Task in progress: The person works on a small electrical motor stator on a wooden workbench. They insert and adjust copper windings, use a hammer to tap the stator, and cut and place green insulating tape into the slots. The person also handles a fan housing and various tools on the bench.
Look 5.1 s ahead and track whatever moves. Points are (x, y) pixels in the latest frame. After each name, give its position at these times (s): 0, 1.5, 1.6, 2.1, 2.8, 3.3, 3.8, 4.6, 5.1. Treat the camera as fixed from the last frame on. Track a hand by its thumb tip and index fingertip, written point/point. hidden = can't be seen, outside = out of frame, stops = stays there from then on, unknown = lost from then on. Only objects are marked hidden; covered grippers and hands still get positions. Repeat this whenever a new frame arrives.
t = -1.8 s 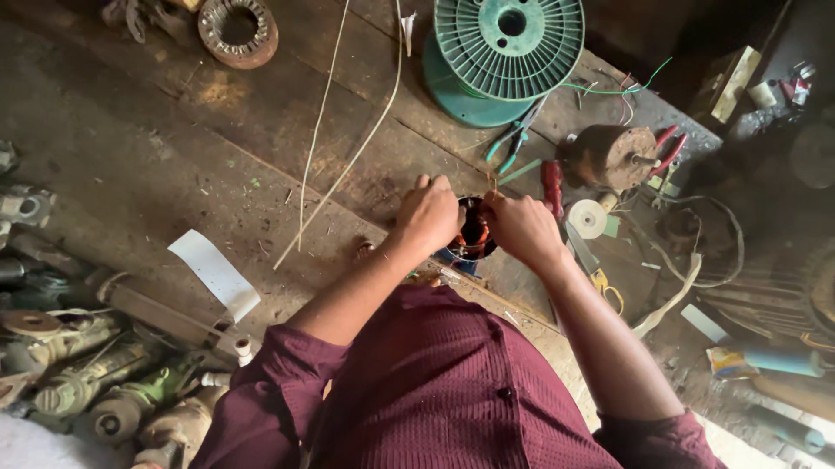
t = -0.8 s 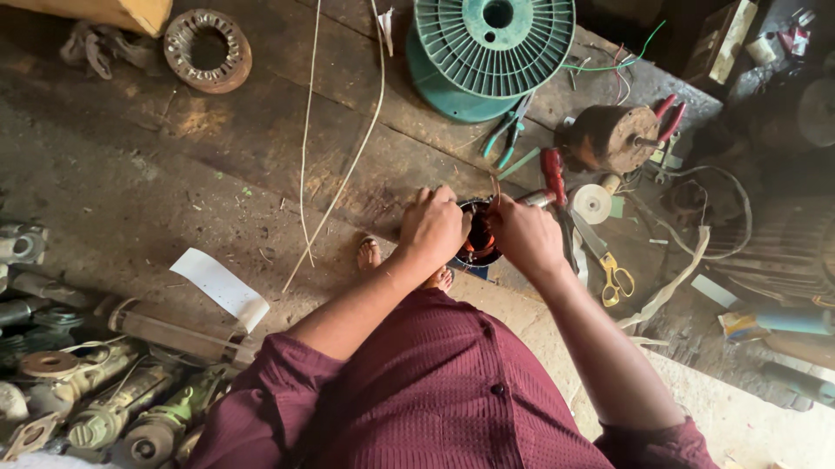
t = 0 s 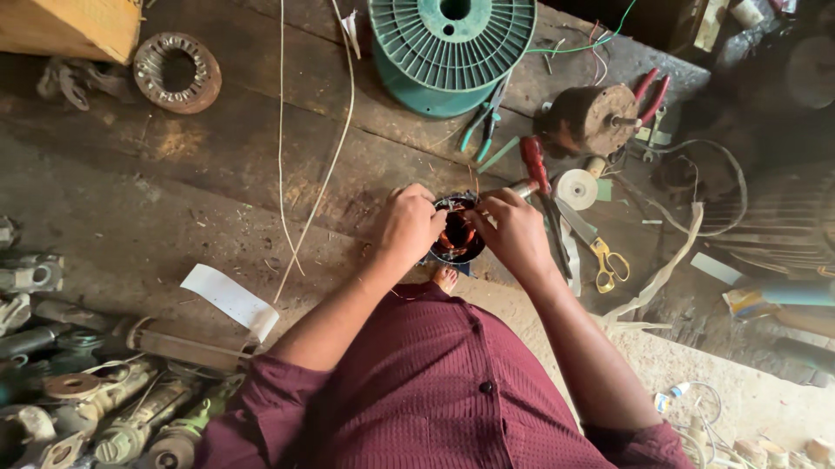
left hand: (445, 213)/(432, 219) (434, 265)/(437, 231) (434, 266)/(437, 234) (445, 287)/(446, 255) (439, 275)/(451, 249) (438, 272)/(442, 253) (432, 269)/(448, 248) (438, 281)/(446, 258) (436, 282)/(443, 256)
right hand: (469, 214)/(477, 208) (477, 270)/(462, 230) (478, 270)/(464, 229) (496, 276)/(470, 253) (495, 246)/(465, 246) (498, 248)/(469, 243) (507, 256)/(468, 240) (489, 274)/(466, 254) (483, 273)/(471, 249)

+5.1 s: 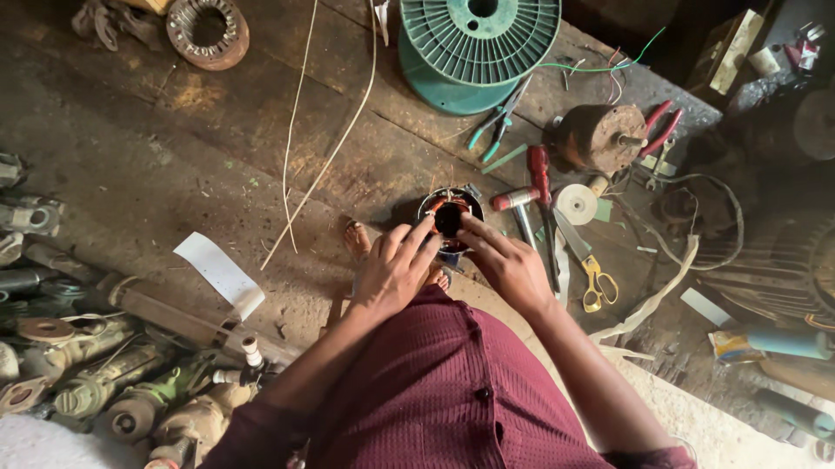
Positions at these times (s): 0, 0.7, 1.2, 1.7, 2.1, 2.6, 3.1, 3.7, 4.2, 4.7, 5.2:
left hand: (424, 262)/(435, 236) (419, 262)/(431, 234) (419, 271)/(431, 243) (415, 268)/(436, 241) (421, 268)/(430, 243) (413, 254)/(427, 223) (432, 244)/(434, 211) (425, 230)/(406, 186) (436, 244)/(410, 191) (441, 227)/(428, 189) (412, 249)/(403, 222)
right hand: (472, 260)/(464, 233) (484, 259)/(464, 238) (496, 260)/(462, 243) (475, 263)/(458, 245) (473, 256)/(458, 242) (491, 243)/(455, 224) (478, 246)/(461, 213) (466, 233)/(483, 189) (455, 245)/(476, 184) (460, 233)/(489, 187) (504, 255)/(505, 231)

